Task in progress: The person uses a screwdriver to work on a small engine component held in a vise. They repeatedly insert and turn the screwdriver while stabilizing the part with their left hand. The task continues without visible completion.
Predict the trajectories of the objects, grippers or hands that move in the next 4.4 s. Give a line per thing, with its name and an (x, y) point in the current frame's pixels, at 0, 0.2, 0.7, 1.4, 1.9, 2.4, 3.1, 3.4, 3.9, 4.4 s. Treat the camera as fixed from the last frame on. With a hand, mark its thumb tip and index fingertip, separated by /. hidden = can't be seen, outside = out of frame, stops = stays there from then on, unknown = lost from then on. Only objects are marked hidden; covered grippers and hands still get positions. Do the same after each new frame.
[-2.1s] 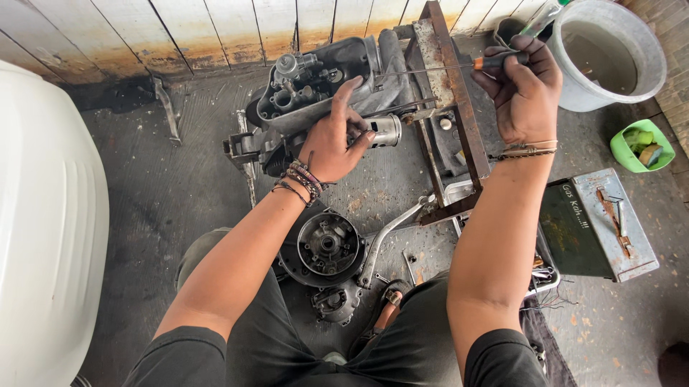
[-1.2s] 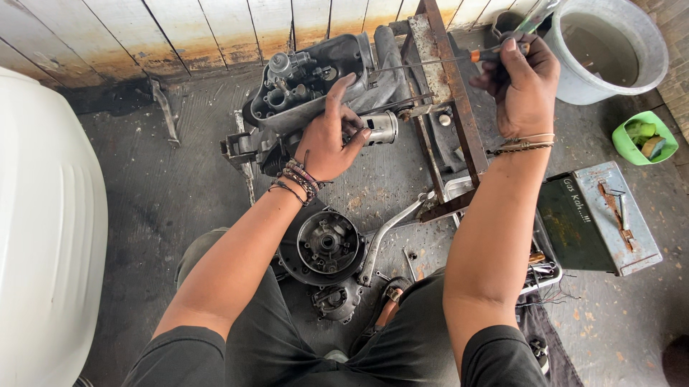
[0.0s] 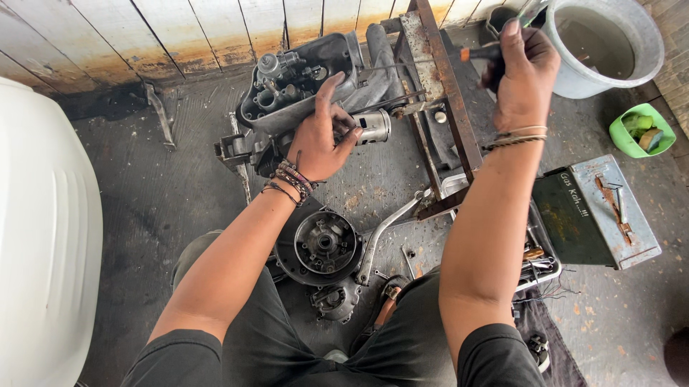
left hand: (358, 129)/(341, 76) (358, 129)/(340, 76) (358, 129)/(340, 76) (358, 129)/(340, 76) (359, 129)/(338, 76) (357, 131)/(338, 74) (358, 129)/(339, 76) (359, 129)/(340, 76) (362, 124)/(339, 77) (369, 109)/(341, 73)
right hand: (511, 22)/(506, 48) (507, 33)/(501, 48) (510, 28)/(499, 61) (520, 29)/(507, 55) (505, 33)/(495, 51) (503, 44)/(508, 30) (502, 31)/(497, 23) (491, 32)/(489, 66) (492, 38)/(494, 47) (488, 50)/(485, 51)

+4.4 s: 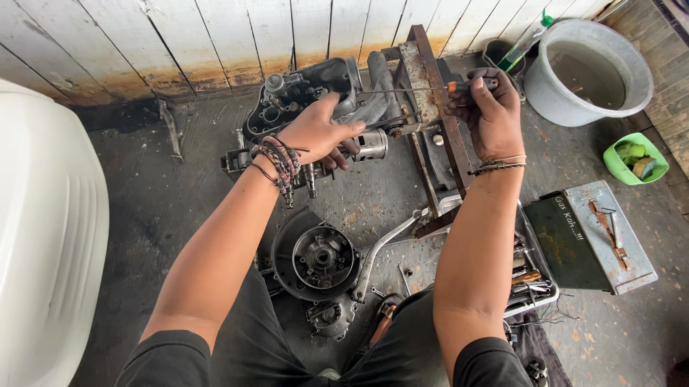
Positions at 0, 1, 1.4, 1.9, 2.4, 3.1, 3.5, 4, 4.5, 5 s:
left hand: (365, 126)/(341, 94) (366, 134)/(343, 94) (367, 136)/(344, 95) (369, 137)/(344, 95) (370, 135)/(340, 93) (367, 136)/(341, 94) (369, 137)/(342, 94) (369, 141)/(340, 94) stops
right hand: (475, 77)/(472, 78) (476, 73)/(475, 85) (474, 78)/(476, 86) (474, 75)/(473, 96) (480, 65)/(472, 99) (478, 61)/(476, 92) (472, 67)/(475, 83) (472, 74)/(474, 98) (471, 71)/(472, 91) (469, 71)/(469, 82)

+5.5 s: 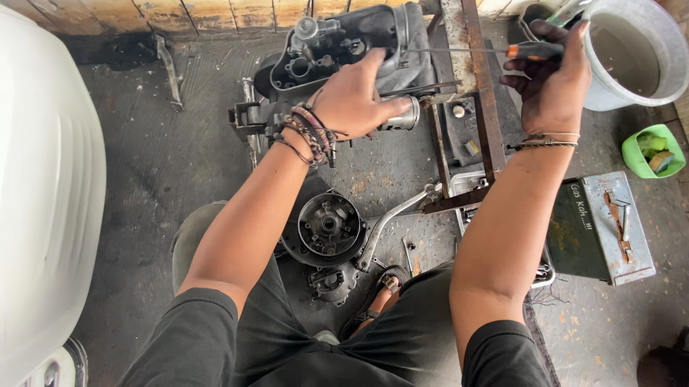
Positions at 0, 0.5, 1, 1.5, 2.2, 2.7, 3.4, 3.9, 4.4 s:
long screwdriver with black and orange handle: (512, 51) (509, 53) (510, 57) (510, 61) (509, 59) (509, 54) (510, 52) (514, 47) (494, 51)
left hand: (407, 105)/(382, 52) (407, 109)/(385, 55) (407, 112)/(386, 55) (403, 111)/(383, 52) (402, 109)/(383, 54) (403, 110)/(381, 53) (403, 108)/(380, 52) (405, 107)/(384, 53) (381, 112)/(371, 69)
right hand: (583, 28)/(531, 29) outside outside/(554, 1) (558, 24)/(547, 47) (566, 29)/(546, 56) (544, 39)/(540, 44) (548, 38)/(540, 48) (553, 29)/(548, 28) (527, 39)/(540, 31)

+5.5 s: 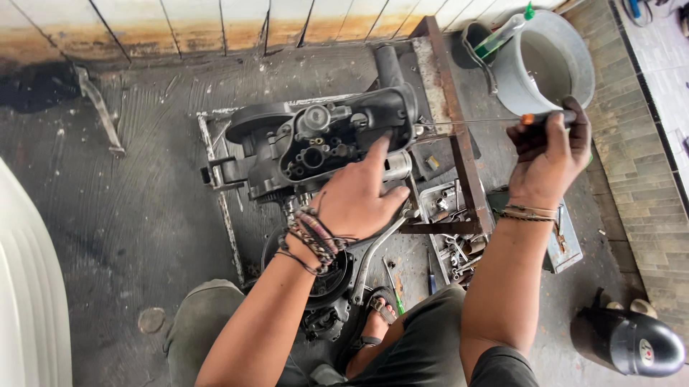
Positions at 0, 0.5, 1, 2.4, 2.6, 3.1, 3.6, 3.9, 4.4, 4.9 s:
long screwdriver with black and orange handle: (527, 119) (539, 127) (537, 130) (521, 133) (545, 137) (539, 129) (531, 124) (542, 130) (527, 126) (531, 126)
left hand: (404, 189)/(388, 140) (422, 187)/(410, 136) (432, 195)/(423, 136) (452, 203)/(435, 136) (453, 201)/(434, 135) (454, 197)/(439, 129) (443, 193)/(436, 130) (441, 193)/(433, 130) (439, 192)/(428, 128) (433, 189)/(427, 126)
right hand: (552, 115)/(563, 103) (564, 123)/(571, 112) (565, 126)/(573, 119) (565, 113)/(556, 158) (583, 121)/(580, 143) (562, 104)/(567, 146) (543, 101)/(540, 131) (559, 109)/(563, 135) (540, 101)/(539, 132) (546, 102)/(540, 127)

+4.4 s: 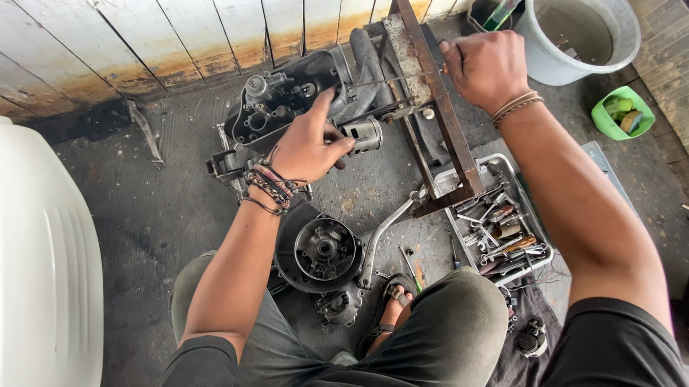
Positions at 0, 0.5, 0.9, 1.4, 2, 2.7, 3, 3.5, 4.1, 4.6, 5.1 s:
right hand: (442, 42)/(462, 73) (442, 40)/(458, 67) (447, 46)/(474, 66) (453, 42)/(471, 65) (450, 45)/(471, 65) (447, 39)/(476, 64) (445, 43)/(469, 71) (442, 44)/(483, 68) (445, 37)/(468, 63) (446, 42)/(476, 65) (484, 36)/(476, 50)

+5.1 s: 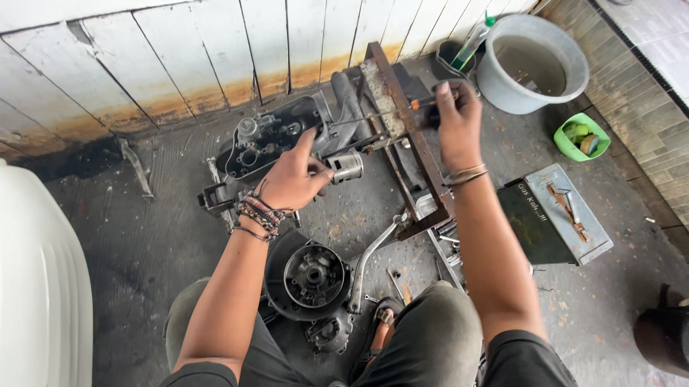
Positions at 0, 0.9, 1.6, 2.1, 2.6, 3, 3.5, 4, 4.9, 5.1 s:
long screwdriver with black and orange handle: (415, 104) (417, 104) (413, 106) (416, 103) (415, 108) (415, 108) (415, 106) (409, 111) (415, 109) (415, 119)
right hand: (441, 82)/(436, 92) (450, 86)/(440, 91) (441, 94)/(436, 88) (438, 87)/(437, 91) (438, 94)/(438, 101) (438, 93)/(437, 105) (443, 90)/(437, 101) (448, 100)/(452, 96) (453, 93)/(444, 95) (456, 102)/(453, 103)

